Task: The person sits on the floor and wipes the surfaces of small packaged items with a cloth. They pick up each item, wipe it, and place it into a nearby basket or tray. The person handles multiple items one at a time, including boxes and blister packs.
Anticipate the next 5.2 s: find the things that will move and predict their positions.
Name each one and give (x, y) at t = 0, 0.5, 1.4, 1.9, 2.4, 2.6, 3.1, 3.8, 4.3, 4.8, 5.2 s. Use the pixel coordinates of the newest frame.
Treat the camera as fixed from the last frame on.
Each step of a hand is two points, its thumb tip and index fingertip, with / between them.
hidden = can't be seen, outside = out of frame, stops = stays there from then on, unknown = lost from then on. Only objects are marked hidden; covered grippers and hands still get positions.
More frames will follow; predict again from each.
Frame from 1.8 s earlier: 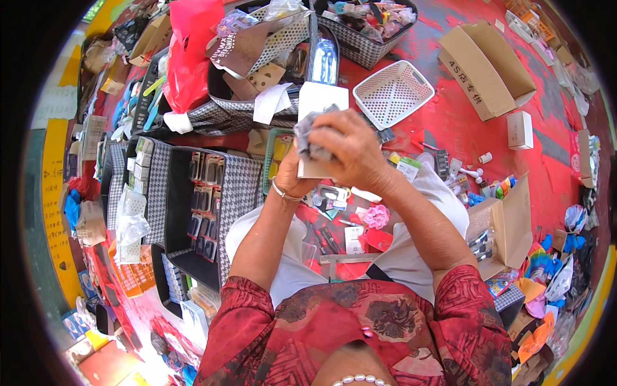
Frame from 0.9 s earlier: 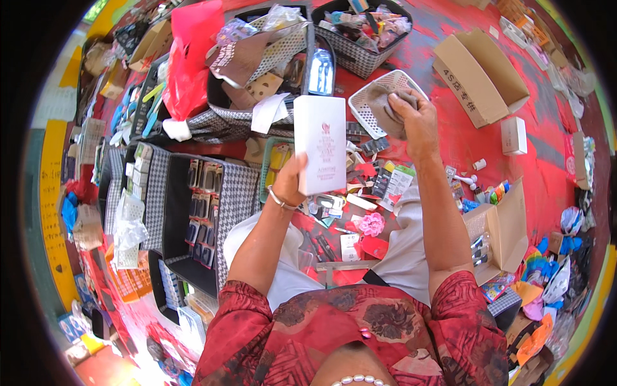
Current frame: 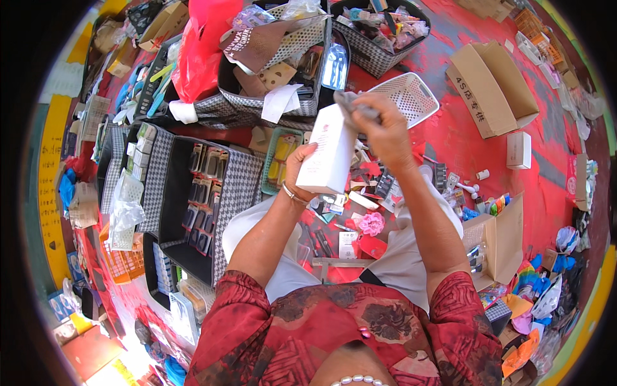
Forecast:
white rectangular box: (329, 150) (317, 134) (326, 129) (171, 210) (225, 292) (224, 283) (217, 274) (208, 271) (206, 274) (206, 274) hidden
gray wiping cloth: (355, 106) (344, 135) (363, 143) (407, 123) (375, 127) (379, 135) (369, 146) (365, 167) (383, 163) (445, 147) (451, 164)
left hand: (311, 145)/(336, 135) (304, 130)/(321, 123) (317, 129)/(304, 112) (160, 237)/(160, 226) (224, 303)/(217, 294) (222, 293)/(219, 284) (213, 286)/(217, 280) (208, 285)/(209, 277) (208, 284)/(213, 278) (175, 267)/(178, 264) (184, 214)/(176, 199)
right hand: (356, 110)/(357, 101) (351, 148)/(349, 136) (362, 138)/(356, 127) (416, 109)/(401, 104) (380, 118)/(364, 116) (383, 123)/(370, 118) (372, 133)/(357, 130) (369, 150)/(355, 147) (395, 150)/(381, 144) (464, 140)/(452, 127) (470, 150)/(460, 144)

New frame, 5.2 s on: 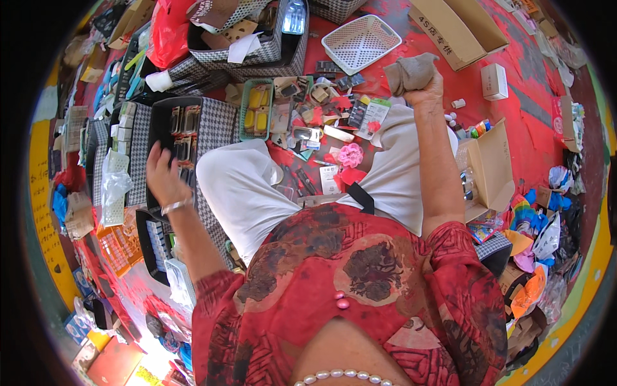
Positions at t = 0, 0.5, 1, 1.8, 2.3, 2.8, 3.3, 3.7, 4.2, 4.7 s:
gray wiping cloth: (410, 73) (346, 110) (306, 96) (350, 69) (335, 50) (292, 46) (318, 35) (303, 79) (304, 49) (308, 54)
gold blister pack with black compact: (288, 90) (288, 90) (288, 90) (316, 59) (284, 53) (297, 75) (292, 71) (283, 69) (302, 64) (286, 48)
left hand: (163, 153)/(156, 144) (244, 64)/(244, 61) (222, 71)/(227, 67) (276, 58)/(276, 61) (262, 43)/(281, 32) (279, 49)/(299, 42) (280, 48)/(294, 50) (261, 48)/(284, 44) (317, 75)/(319, 63) (291, 46)/(299, 46)
right hand: (426, 58)/(415, 54) (343, 94)/(342, 92) (305, 88)/(310, 85) (343, 61)/(345, 58) (311, 74)/(309, 68) (298, 63)/(291, 48) (325, 42)/(324, 35) (315, 80)/(308, 77) (323, 57)/(309, 50) (309, 57)/(312, 51)

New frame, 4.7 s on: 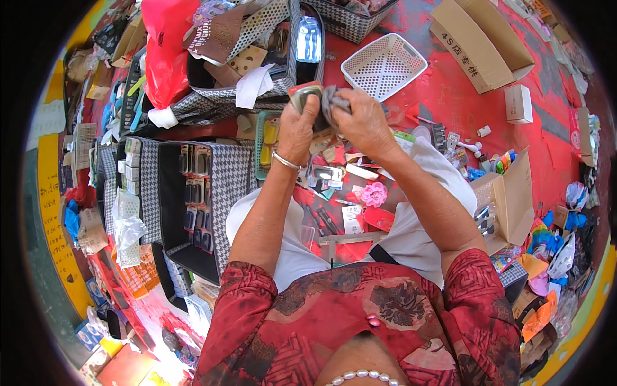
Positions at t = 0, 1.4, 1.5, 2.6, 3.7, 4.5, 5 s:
gray wiping cloth: (333, 104) (296, 149) (297, 151) (362, 82) (347, 94) (333, 93) (345, 100)
gold blister pack with black compact: (306, 99) (304, 107) (305, 107) (308, 124) (317, 125) (306, 124) (298, 118)
left hand: (312, 95)/(321, 92) (290, 93)/(318, 83) (291, 94)/(318, 83) (290, 97)/(321, 89) (303, 101)/(326, 98) (287, 96)/(320, 86) (277, 93)/(306, 79)
right hand: (335, 109)/(336, 99) (307, 147)/(300, 135) (308, 150)/(300, 138) (357, 87)/(356, 84) (345, 97)/(346, 91) (337, 93)/(342, 86) (336, 105)/(339, 98)

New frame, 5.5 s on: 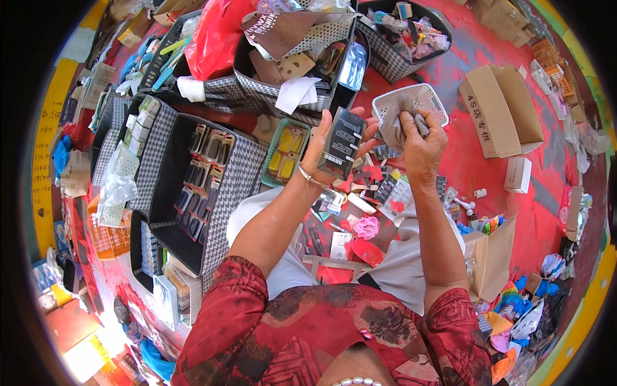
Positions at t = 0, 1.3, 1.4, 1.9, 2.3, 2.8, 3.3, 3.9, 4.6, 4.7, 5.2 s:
gray wiping cloth: (397, 123) (370, 150) (414, 125) (388, 135) (401, 157) (420, 137) (415, 127) (347, 144) (341, 159) (360, 154) (366, 142)
gold blister pack with black compact: (341, 143) (340, 147) (342, 146) (338, 147) (365, 134) (366, 148) (359, 136) (355, 138) (357, 131) (354, 128) (351, 120)
left hand: (329, 112)/(362, 111) (339, 146)/(363, 116) (342, 143)/(364, 113) (324, 114)/(352, 121) (333, 113)/(346, 117) (361, 152)/(371, 141) (355, 137)/(362, 126) (363, 161)/(366, 145) (332, 123)/(360, 129) (328, 121)/(354, 122) (329, 116)/(358, 114)
right hand: (401, 117)/(406, 114) (376, 142)/(376, 138) (418, 119)/(422, 115) (384, 132)/(389, 129) (390, 138)/(388, 134) (421, 118)/(418, 121) (418, 126)/(420, 120) (367, 146)/(361, 145) (341, 165)/(339, 158) (360, 154)/(360, 149) (372, 153)/(371, 148)

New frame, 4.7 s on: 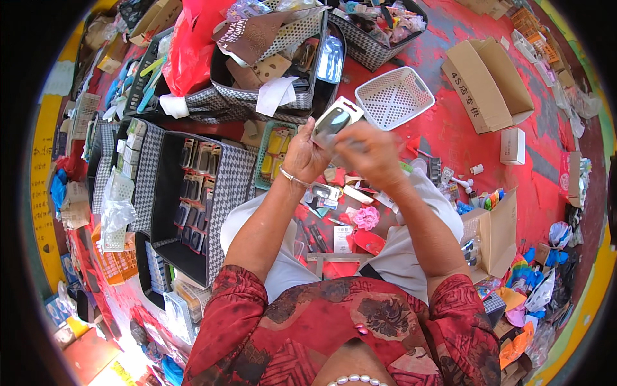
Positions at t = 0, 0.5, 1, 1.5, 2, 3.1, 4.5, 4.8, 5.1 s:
gray wiping cloth: (343, 147) (348, 133) (345, 150) (398, 127) (359, 152) (358, 125) (356, 161) (377, 150) (393, 138)
gold blister pack with black compact: (335, 122) (331, 114) (337, 117) (351, 129) (330, 116) (341, 136) (320, 116) (319, 122) (162, 183)
left hand: (309, 117)/(335, 115) (308, 113)/(337, 106) (312, 118)/(335, 114) (323, 122)/(348, 125) (326, 121)/(339, 108) (353, 150)/(356, 132) (318, 108)/(323, 98) (317, 123)/(301, 104) (162, 184)/(161, 180)
right hand: (343, 146)/(342, 141) (356, 144)/(353, 138) (344, 147)/(344, 142) (394, 104)/(392, 107) (359, 125)/(358, 129) (365, 125)/(366, 123) (349, 131)/(342, 136) (373, 120)/(372, 126) (391, 109)/(387, 115)

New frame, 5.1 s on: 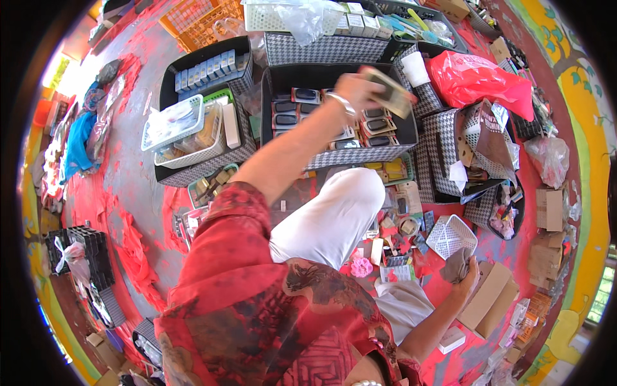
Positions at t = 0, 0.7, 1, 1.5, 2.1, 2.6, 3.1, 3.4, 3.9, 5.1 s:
gray wiping cloth: (456, 265) (435, 254) (435, 256) (439, 257) (440, 256) (441, 256) (452, 262) (462, 283) (449, 297) (396, 251)
gold blister pack with black compact: (388, 93) (337, 94) (332, 93) (337, 93) (337, 93) (337, 93) hidden hidden hidden hidden
blister pack with dark compact: (335, 132) (335, 132) (335, 132) (335, 132) (347, 125) (348, 127) (347, 123) (347, 123) (347, 123) hidden
left hand: (381, 89)/(378, 84) (329, 93)/(323, 91) (325, 98)/(321, 101) (319, 121)/(313, 121) (329, 130)/(328, 119) (335, 139)/(323, 119) (323, 124)/(315, 113) (346, 109)/(342, 102) (418, 204)/(418, 204) (411, 232)/(410, 229)
right hand: (474, 257)/(468, 256) (451, 247)/(446, 244) (450, 249)/(446, 246) (455, 251)/(453, 250) (456, 250)/(454, 248) (457, 249)/(454, 247) (466, 261)/(464, 258) (474, 292)/(476, 282) (462, 303)/(462, 300) (407, 251)/(406, 248)

